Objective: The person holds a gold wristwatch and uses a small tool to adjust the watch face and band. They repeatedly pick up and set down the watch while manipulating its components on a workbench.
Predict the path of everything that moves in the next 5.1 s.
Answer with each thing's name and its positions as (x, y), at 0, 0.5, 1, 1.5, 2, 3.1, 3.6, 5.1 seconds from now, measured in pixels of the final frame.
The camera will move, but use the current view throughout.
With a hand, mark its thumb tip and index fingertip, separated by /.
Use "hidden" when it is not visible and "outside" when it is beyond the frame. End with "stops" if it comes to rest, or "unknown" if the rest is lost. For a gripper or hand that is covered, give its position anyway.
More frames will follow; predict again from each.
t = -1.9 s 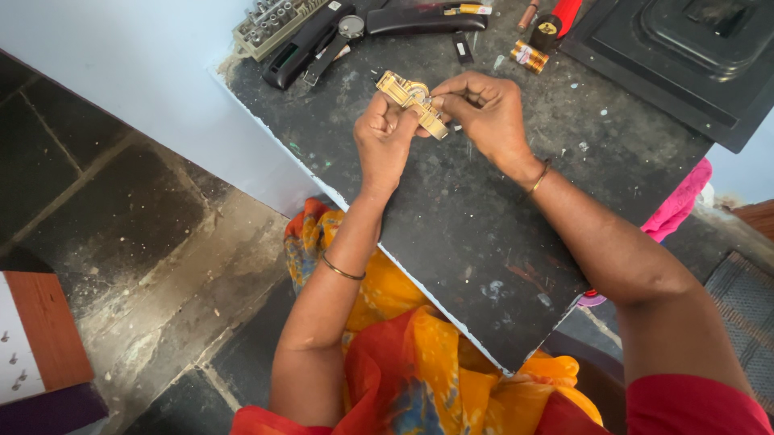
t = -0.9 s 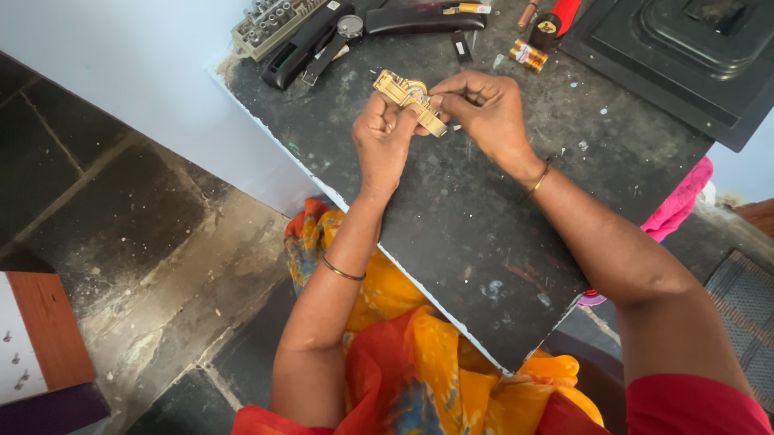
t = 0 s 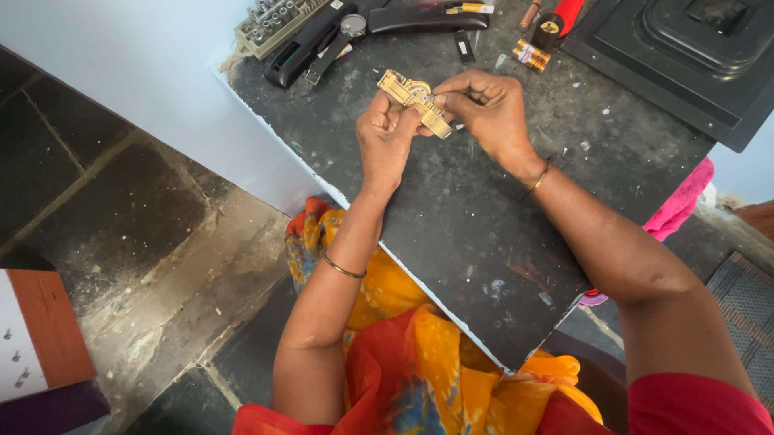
gold wristwatch: (415, 99) (411, 98) (412, 99) (414, 98) (412, 98) (416, 98) (414, 96) (365, 79)
small thin metal tool: (434, 95) (431, 95) (433, 95) (434, 95) (432, 95) (435, 94) (434, 92) (465, 61)
left hand: (417, 106)/(419, 93) (415, 105)/(415, 95) (416, 106)/(416, 93) (417, 106)/(420, 93) (416, 104)/(416, 96) (420, 106)/(422, 91) (418, 104)/(420, 92) (403, 123)/(412, 75)
right hand: (440, 96)/(437, 90) (439, 98)/(435, 92) (439, 96)/(436, 92) (441, 96)/(437, 92) (441, 98)/(435, 91) (443, 95)/(439, 91) (441, 93)/(438, 89) (474, 61)/(471, 53)

